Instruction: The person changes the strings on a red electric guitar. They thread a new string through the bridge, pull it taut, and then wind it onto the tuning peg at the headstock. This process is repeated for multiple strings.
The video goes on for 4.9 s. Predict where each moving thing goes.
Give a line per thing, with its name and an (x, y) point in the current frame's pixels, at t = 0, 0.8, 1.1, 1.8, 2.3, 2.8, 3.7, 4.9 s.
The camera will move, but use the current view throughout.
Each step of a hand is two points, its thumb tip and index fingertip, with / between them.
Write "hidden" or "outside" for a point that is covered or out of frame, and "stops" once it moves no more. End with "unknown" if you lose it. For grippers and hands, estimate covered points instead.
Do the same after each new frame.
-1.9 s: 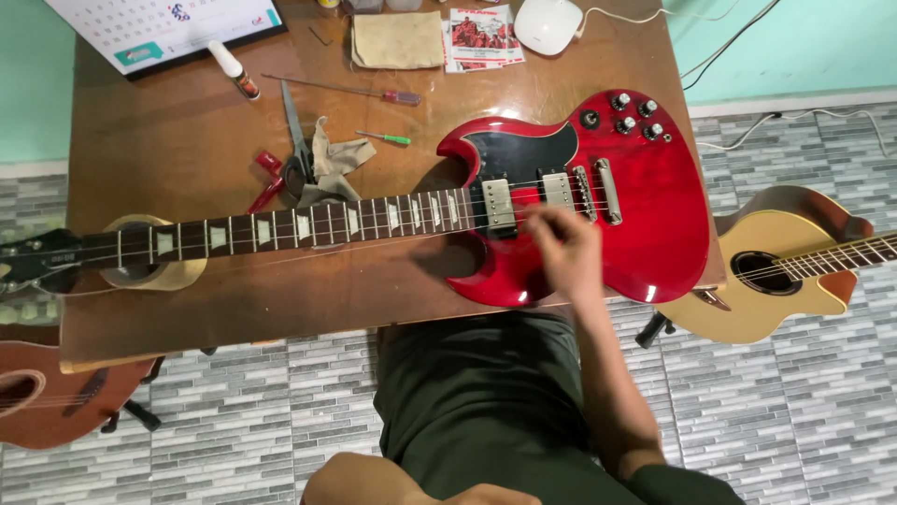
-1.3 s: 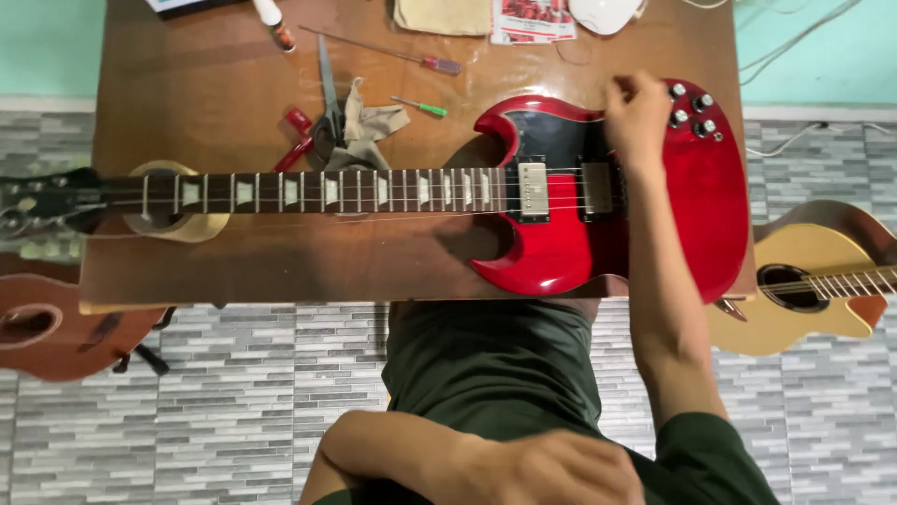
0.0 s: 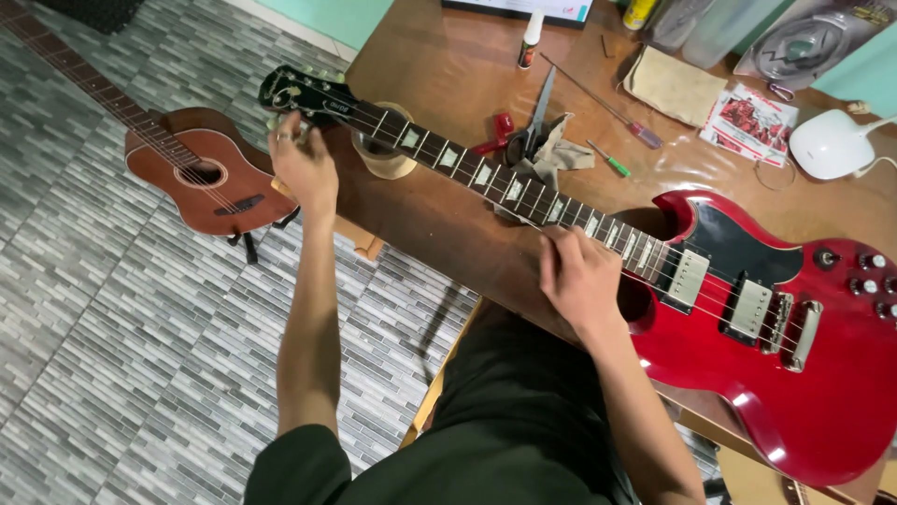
long metal guitar string: (516, 222) (645, 370) (623, 380) (821, 413) (712, 479) (721, 471) (692, 470) (743, 469)
left hand: (313, 132)/(299, 115) (531, 310)/(563, 290) (511, 216)/(510, 247) (677, 382)/(693, 338) (698, 363)/(692, 360) (687, 359)/(679, 361) (701, 381)/(690, 384) (731, 401)/(727, 399)
right hand: (546, 238)/(548, 237) (649, 391)/(642, 376) (618, 412)/(613, 414) (700, 361)/(696, 354) (690, 370)/(694, 362) (686, 381)/(682, 381) (688, 399)/(677, 407) (697, 406)/(697, 404)

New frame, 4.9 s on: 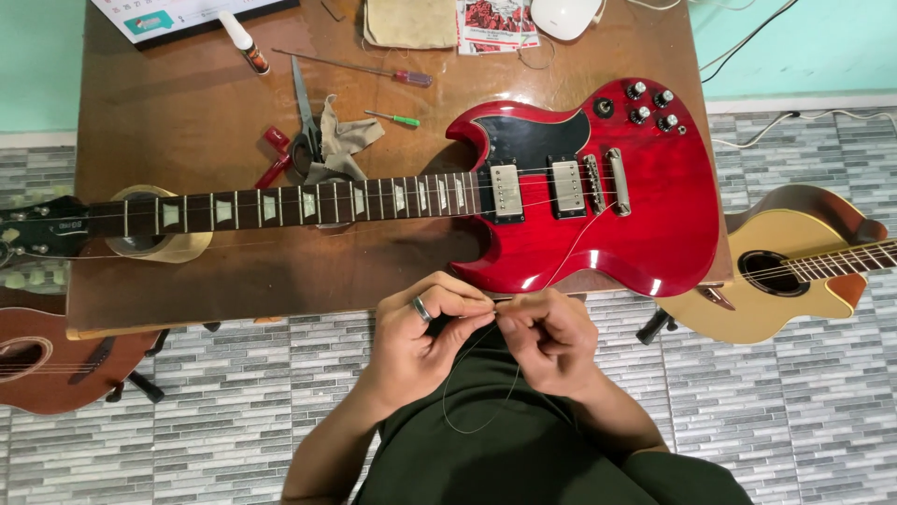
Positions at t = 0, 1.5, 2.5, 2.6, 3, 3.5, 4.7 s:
long metal guitar string: (484, 386) (490, 363) (494, 361) (496, 360) (496, 361) (506, 361) (494, 362)
left hand: (493, 311)/(490, 310) (510, 314)/(506, 307) (509, 341)/(510, 329) (510, 341)/(506, 320) (511, 330)/(501, 327) (519, 322)/(507, 315) (494, 317)/(484, 312)
right hand: (503, 317)/(501, 316) (524, 316)/(517, 304) (525, 340)/(526, 336) (530, 336)/(532, 331) (525, 335)/(530, 335) (530, 332)/(535, 335) (515, 327)/(521, 331)

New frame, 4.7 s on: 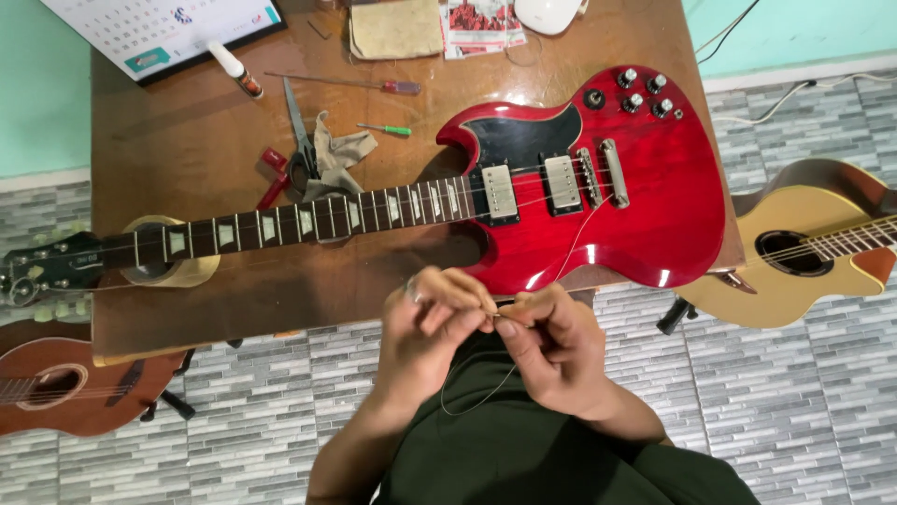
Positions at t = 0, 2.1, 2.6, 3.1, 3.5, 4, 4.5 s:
long metal guitar string: (484, 365) (535, 251) (502, 272) (508, 223) (574, 281) (584, 286) (571, 351)
right hand: (503, 328)/(511, 331) (604, 201)/(606, 207) (612, 195)/(608, 186) (719, 231)/(718, 237) (537, 385)/(536, 377) (657, 226)/(634, 216) (790, 195)/(792, 197)

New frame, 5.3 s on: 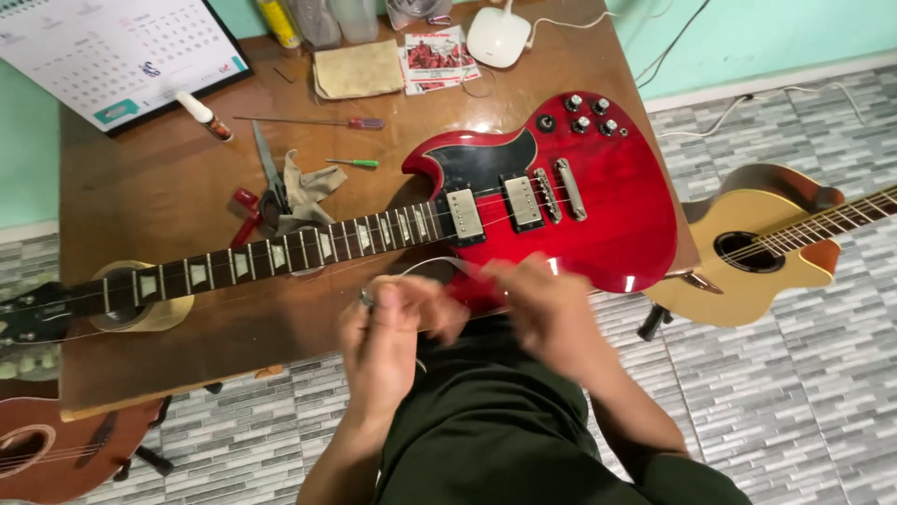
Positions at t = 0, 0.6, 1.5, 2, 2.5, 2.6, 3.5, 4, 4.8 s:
long metal guitar string: (437, 264) (477, 321) (474, 320) (466, 324) (464, 317) (466, 319) (463, 302) (464, 308) (460, 328)
left hand: (408, 290)/(442, 306) (470, 282)/(463, 329) (412, 285)/(440, 287) (471, 329)/(476, 288) (405, 306)/(415, 285) (451, 303)/(474, 313) (416, 288)/(460, 303) (444, 299)/(445, 302) (440, 317)/(454, 357)
right hand: (507, 287)/(489, 274) (474, 295)/(467, 296) (487, 288)/(480, 293) (481, 314)/(479, 320) (485, 290)/(481, 299) (483, 293)/(476, 297) (469, 294)/(459, 295) (473, 297)/(462, 292) (487, 308)/(475, 306)

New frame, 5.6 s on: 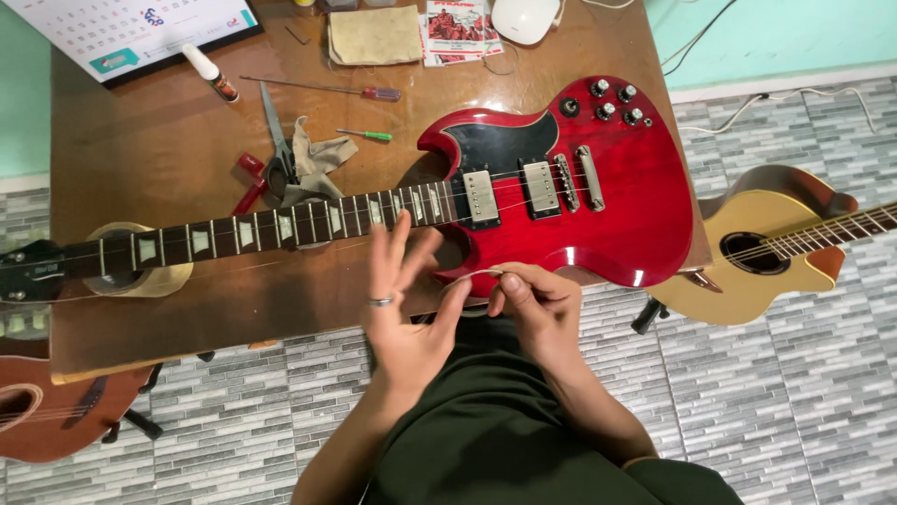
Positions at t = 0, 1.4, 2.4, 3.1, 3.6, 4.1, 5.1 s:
long metal guitar string: (479, 281) (489, 282) (482, 324) (475, 314) (488, 308) (490, 326) (485, 313)
left hand: (459, 280)/(375, 223) (474, 303)/(475, 293) (471, 329)/(474, 320) (464, 324)/(463, 318) (477, 299)/(478, 303) (476, 310)/(495, 325) (470, 323)/(470, 312)
right hand: (502, 275)/(488, 268) (513, 266)/(500, 256) (495, 310)/(496, 323) (477, 321)/(477, 319) (487, 302)/(494, 313) (503, 325)/(501, 331) (503, 305)/(501, 318)

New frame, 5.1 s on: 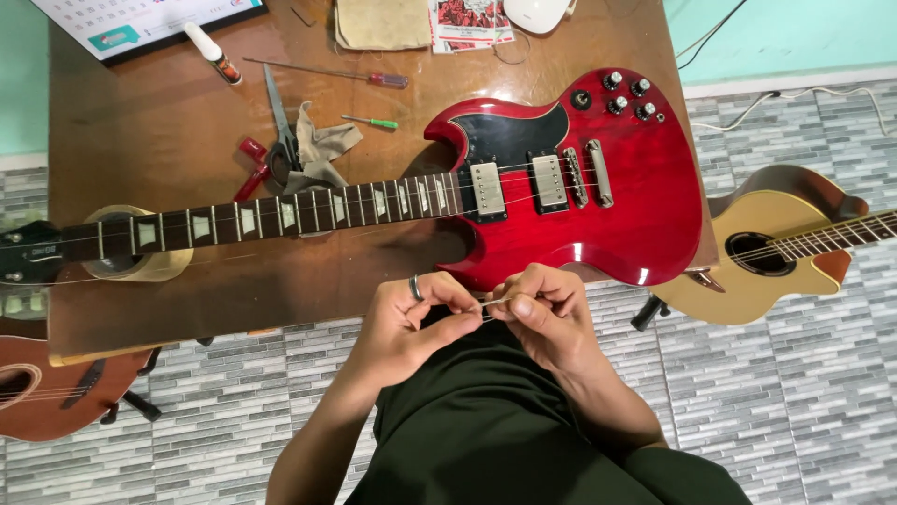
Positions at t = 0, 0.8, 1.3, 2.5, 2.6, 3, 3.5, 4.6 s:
long metal guitar string: (493, 309) (482, 323) (484, 319) (446, 287) (433, 288) (416, 294) (447, 319) (432, 262)
left hand: (477, 318)/(477, 307) (476, 304)/(486, 292) (478, 312)/(481, 299) (330, 292)/(410, 261) (338, 314)/(421, 242) (377, 289)/(411, 243) (452, 270)/(465, 261) (379, 249)/(400, 288)
right hand: (512, 301)/(508, 314) (501, 297)/(499, 291) (492, 299)/(485, 299) (449, 286)/(430, 265) (448, 283)/(433, 260) (436, 311)/(419, 290) (472, 330)/(461, 303) (490, 263)/(476, 252)

